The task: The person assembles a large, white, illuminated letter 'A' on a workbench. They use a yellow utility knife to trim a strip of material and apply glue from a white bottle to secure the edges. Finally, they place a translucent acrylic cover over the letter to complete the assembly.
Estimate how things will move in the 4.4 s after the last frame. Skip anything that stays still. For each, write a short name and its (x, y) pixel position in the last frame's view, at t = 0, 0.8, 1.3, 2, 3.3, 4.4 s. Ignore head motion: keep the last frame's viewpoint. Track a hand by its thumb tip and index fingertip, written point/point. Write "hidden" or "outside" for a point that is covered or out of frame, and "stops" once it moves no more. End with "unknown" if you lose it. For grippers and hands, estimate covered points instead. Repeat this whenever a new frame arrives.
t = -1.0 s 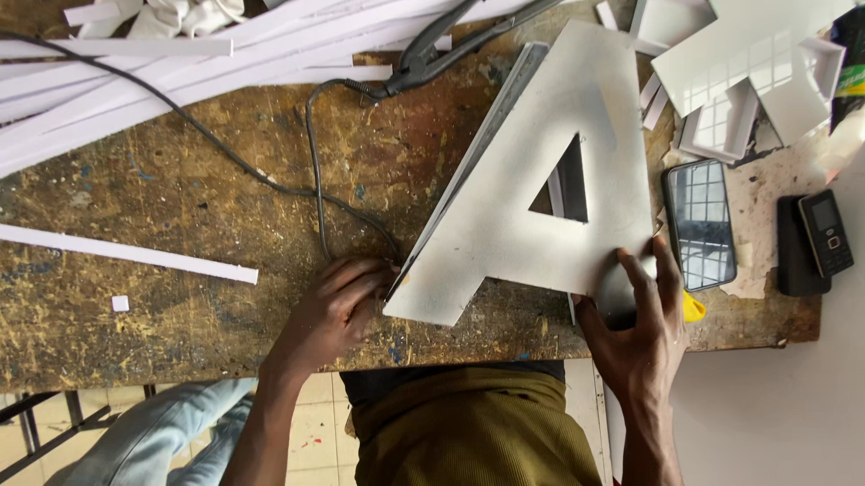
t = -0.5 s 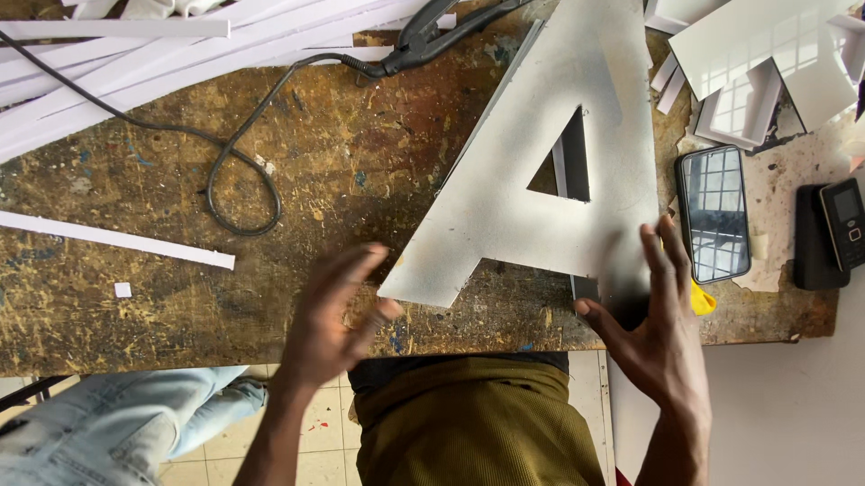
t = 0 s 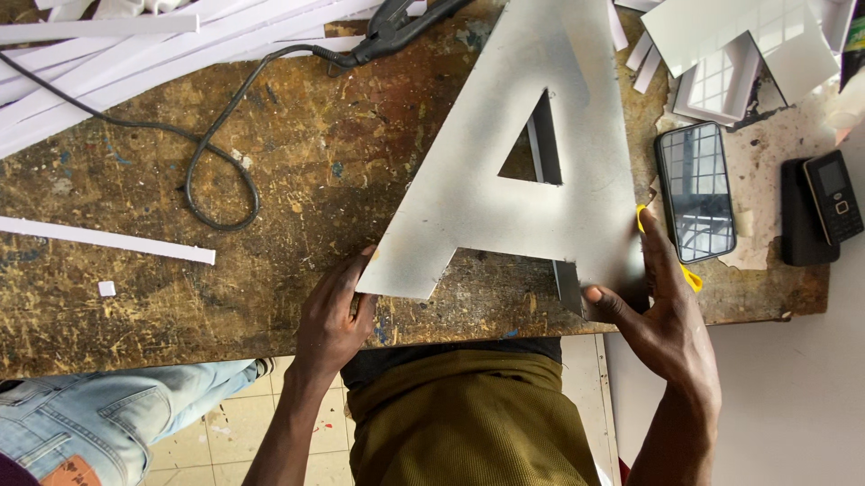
translucent acrylic letter A cover: (524, 189) (498, 163) (497, 170) (500, 185) (510, 186) (513, 166)
white letter A body with raised sides: (539, 165) (515, 155) (500, 167) (507, 178) (524, 175) (525, 153)
left hand: (370, 287)/(368, 252) (368, 275)/(332, 229) (377, 285)/(332, 237) (370, 272)/(332, 231) (410, 286)/(362, 234) (434, 219)/(390, 169)
right hand: (592, 290)/(649, 211) (575, 299)/(625, 230) (581, 306)/(630, 247) (573, 331)/(620, 282) (600, 286)/(629, 238) (561, 181)/(603, 111)

